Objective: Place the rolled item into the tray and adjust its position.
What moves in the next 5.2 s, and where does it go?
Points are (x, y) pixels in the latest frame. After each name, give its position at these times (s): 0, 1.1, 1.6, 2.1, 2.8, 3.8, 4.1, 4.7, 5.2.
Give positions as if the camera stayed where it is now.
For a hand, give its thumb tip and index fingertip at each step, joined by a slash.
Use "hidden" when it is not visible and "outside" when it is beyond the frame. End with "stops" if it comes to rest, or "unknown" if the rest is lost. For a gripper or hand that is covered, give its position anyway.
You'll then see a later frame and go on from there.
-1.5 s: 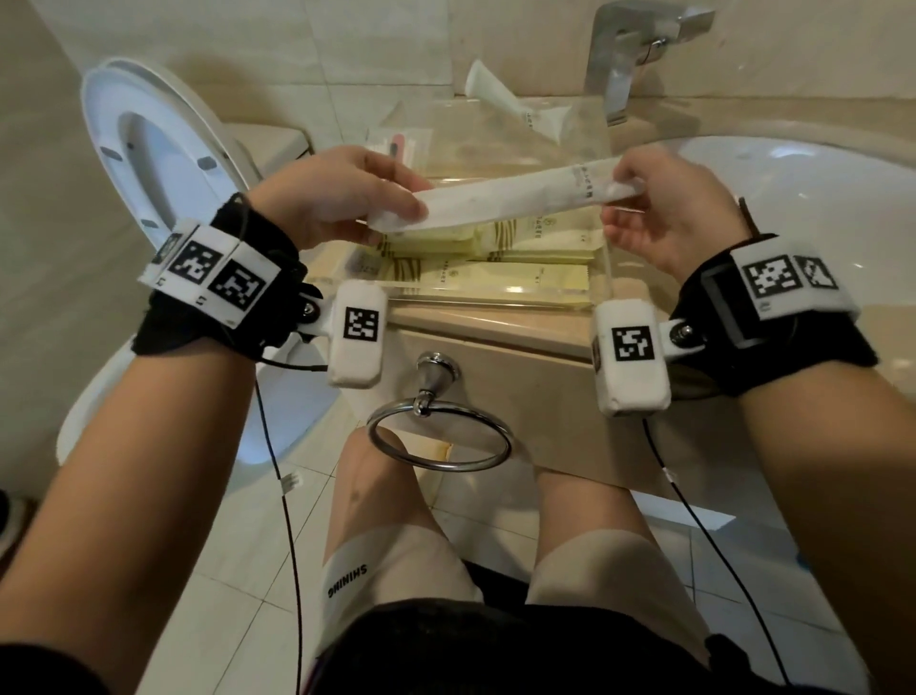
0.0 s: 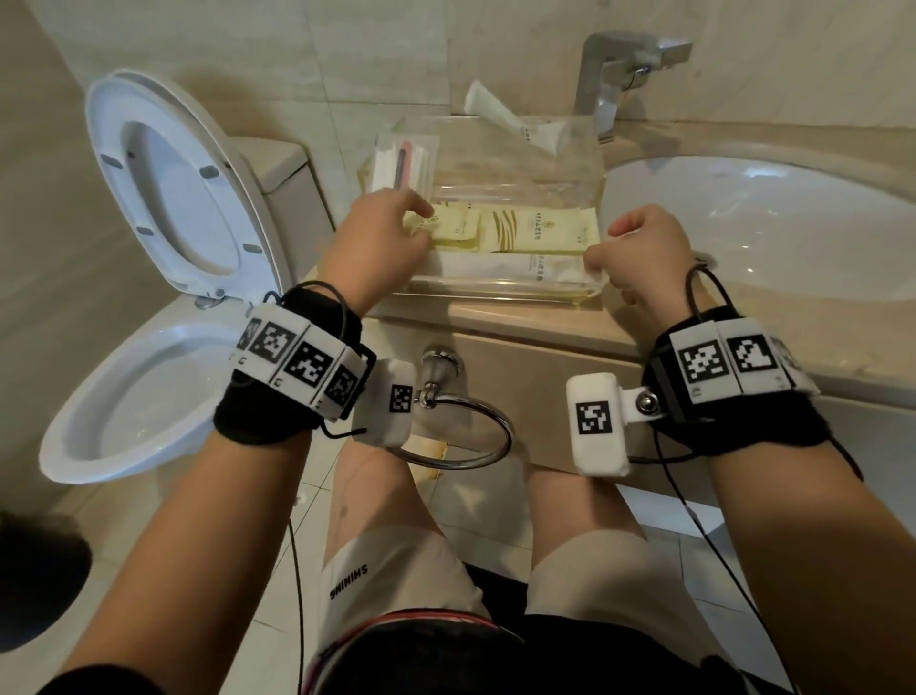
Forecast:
long white sachet: (512, 120) (512, 120) (507, 92) (518, 90) (489, 78) (496, 143) (499, 160) (484, 167) (484, 167)
left hand: (426, 220)/(433, 201) (529, 84)/(537, 74) (479, 72)/(484, 85) (411, 64)/(421, 75) (406, 67)/(420, 62) (391, 160)/(385, 169) (388, 177)/(382, 179) (380, 171)/(379, 170) (386, 143)/(371, 144)
right hand: (586, 252)/(609, 228) (578, 122)/(591, 123) (546, 126)/(569, 112) (571, 104)/(568, 103) (571, 109)/(549, 96) (588, 175)/(576, 162) (587, 186)/(580, 176) (578, 186)/(582, 178) (567, 165)/(561, 158)

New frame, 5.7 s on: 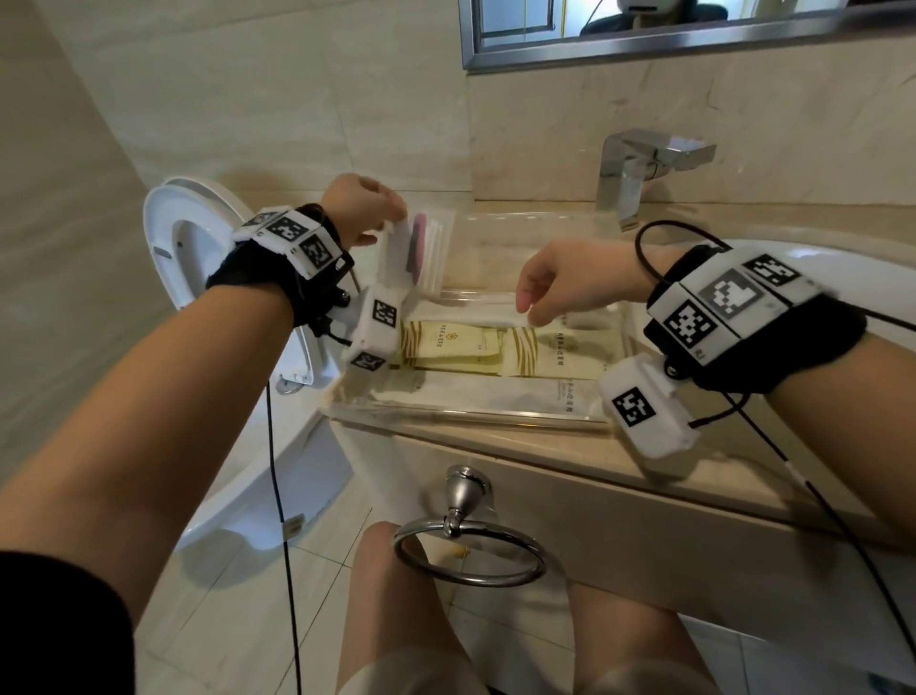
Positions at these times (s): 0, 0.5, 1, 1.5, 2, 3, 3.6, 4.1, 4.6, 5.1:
clear cotton swab packet with pink file: (417, 246) (377, 267) (395, 317) hidden hidden (413, 322) (395, 307) (409, 331) (412, 338) (411, 343)
left hand: (401, 209)/(404, 207) (366, 239)/(366, 236) (397, 288)/(398, 271) (439, 353)/(440, 305) (421, 360)/(446, 308) (407, 361)/(426, 303) (370, 304)/(389, 293) (392, 339)/(414, 330) (416, 373)/(430, 282) (393, 382)/(433, 282)
right hand: (521, 319)/(512, 312) (456, 343)/(441, 316) (462, 357)/(458, 313) (463, 359)/(465, 319) (464, 359)/(467, 312) (539, 299)/(515, 295) (464, 309)/(452, 308) (495, 309)/(485, 310) (498, 317)/(487, 319) (512, 316)/(499, 319)

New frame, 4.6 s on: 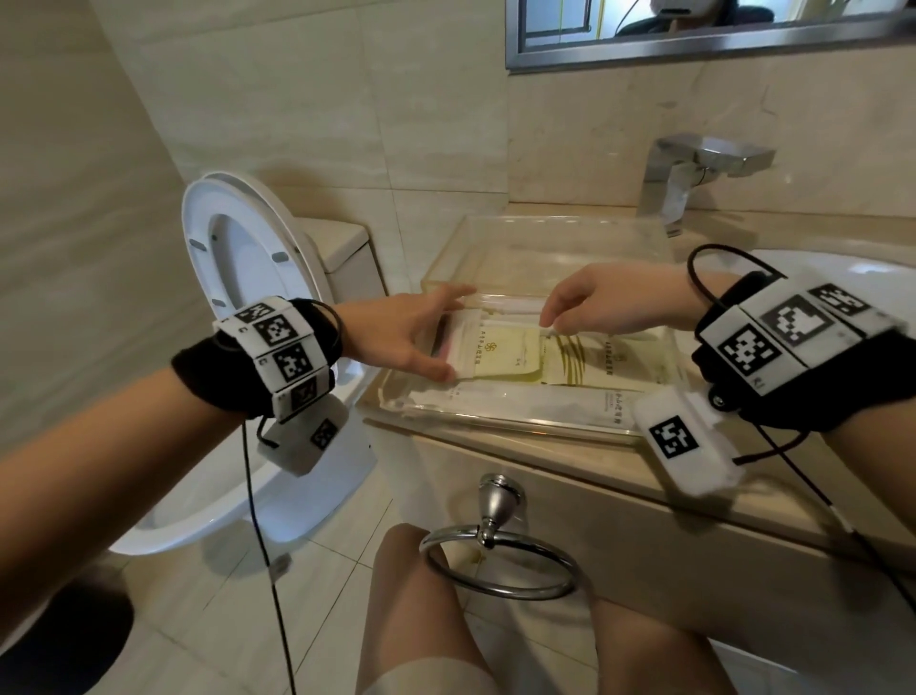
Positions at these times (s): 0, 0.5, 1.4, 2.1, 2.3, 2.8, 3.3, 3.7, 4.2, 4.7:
clear cotton swab packet with pink file: (454, 341) (453, 347) (450, 377) (449, 383) (448, 384) (447, 388) (447, 388) (447, 388) hidden hidden
left hand: (455, 377)/(471, 285) (433, 385)/(476, 284) (483, 347)/(496, 287) (537, 370)/(535, 318) (525, 366)/(510, 300) (499, 381)/(509, 310) (501, 379)/(519, 299) (500, 380)/(522, 302) (494, 374)/(510, 332) (495, 376)/(486, 324)
right hand: (544, 323)/(531, 325) (560, 323)/(544, 326) (599, 312)/(577, 289) (572, 366)/(576, 326) (566, 374)/(579, 324) (597, 395)/(608, 350) (595, 394)/(602, 348) (593, 392)/(597, 352) (541, 366)/(531, 330) (526, 391)/(511, 346)

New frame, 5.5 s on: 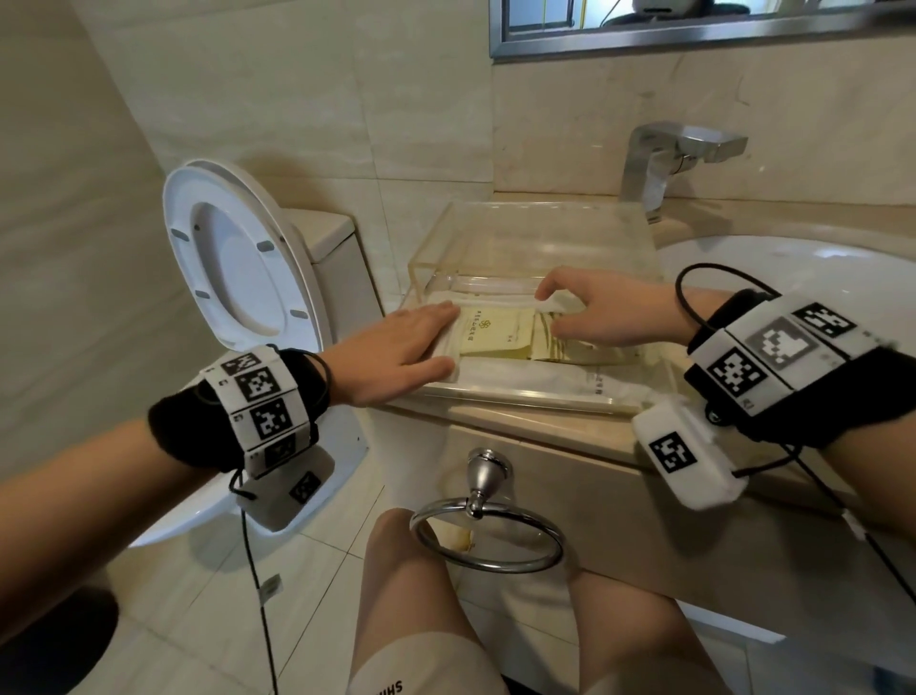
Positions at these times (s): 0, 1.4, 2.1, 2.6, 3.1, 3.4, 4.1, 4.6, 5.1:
long white sachet: (532, 377) (534, 376) (536, 372) (534, 359) (539, 350) (548, 341) (554, 325) stops
long white sachet: (508, 294) (539, 304) (540, 305) (538, 292) (542, 286) (548, 280) (550, 263) stops
clear cotton swab packet with pink file: hidden (428, 341) (431, 335) (430, 322) (436, 315) (445, 312) (454, 296) (452, 295) (461, 303)
clear plastic tray: (530, 351) (526, 348) (527, 345) (525, 334) (530, 325) (538, 319) (543, 303) stops
small yellow sachet: (495, 330) (497, 331) (502, 330) (500, 317) (505, 310) (511, 304) (519, 287) stops
long yellow striped sachet: (575, 345) (595, 338) (598, 339) (595, 326) (598, 318) (604, 308) (605, 291) stops
left hand: (461, 363)/(463, 310) (392, 296)/(409, 317) (386, 302)/(419, 319) (386, 287)/(431, 304) (398, 278)/(436, 296) (406, 277)/(445, 294) (414, 263)/(443, 280) (405, 265)/(416, 271) (461, 314)/(461, 285)
right hand: (547, 322)/(532, 291) (658, 325)/(658, 355) (664, 345)/(657, 371) (664, 329)/(653, 350) (668, 318)/(662, 343) (671, 311)/(669, 338) (676, 302)/(668, 323) (657, 306)/(658, 326) (666, 319)/(671, 362)

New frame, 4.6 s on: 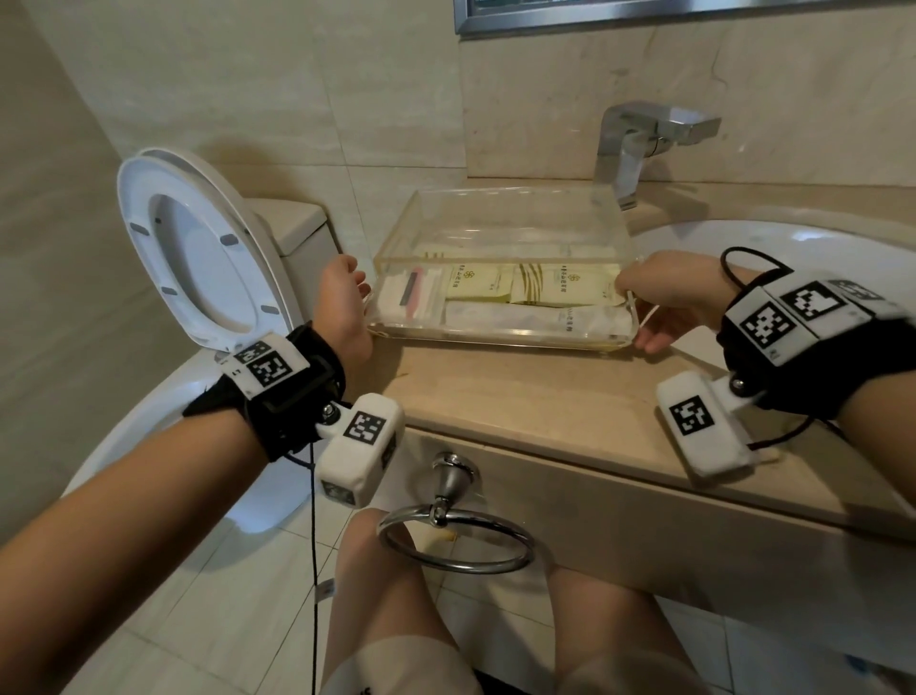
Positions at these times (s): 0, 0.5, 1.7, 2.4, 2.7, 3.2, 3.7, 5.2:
long white sachet: (515, 318) (512, 321) (511, 308) (510, 289) (513, 288) (512, 285) (509, 274) (508, 253)
clear cotton swab packet with pink file: (414, 292) (421, 302) (428, 299) (423, 273) (426, 273) (425, 271) (427, 261) (436, 234)
clear plastic tray: (507, 295) (506, 299) (506, 290) (506, 272) (508, 271) (507, 268) (507, 257) (508, 242)
small yellow sachet: (479, 281) (479, 282) (478, 277) (482, 255) (483, 253) (482, 250) (484, 240) (486, 227)
long yellow striped sachet: (570, 284) (567, 286) (565, 277) (564, 254) (566, 254) (564, 250) (564, 241) (563, 228)
left hand: (361, 261)/(376, 267) (420, 314)/(421, 282) (412, 326)/(441, 272) (422, 310)/(384, 220) (414, 317)/(405, 231) (414, 307)/(398, 229) (409, 300)/(392, 232) (411, 283)/(384, 238)
right hand: (625, 300)/(627, 320) (633, 314)/(639, 358) (624, 309)/(616, 340) (622, 289)/(619, 330) (626, 296)/(627, 311) (619, 321)/(624, 313) (619, 304)/(621, 299) (603, 284)/(624, 287)

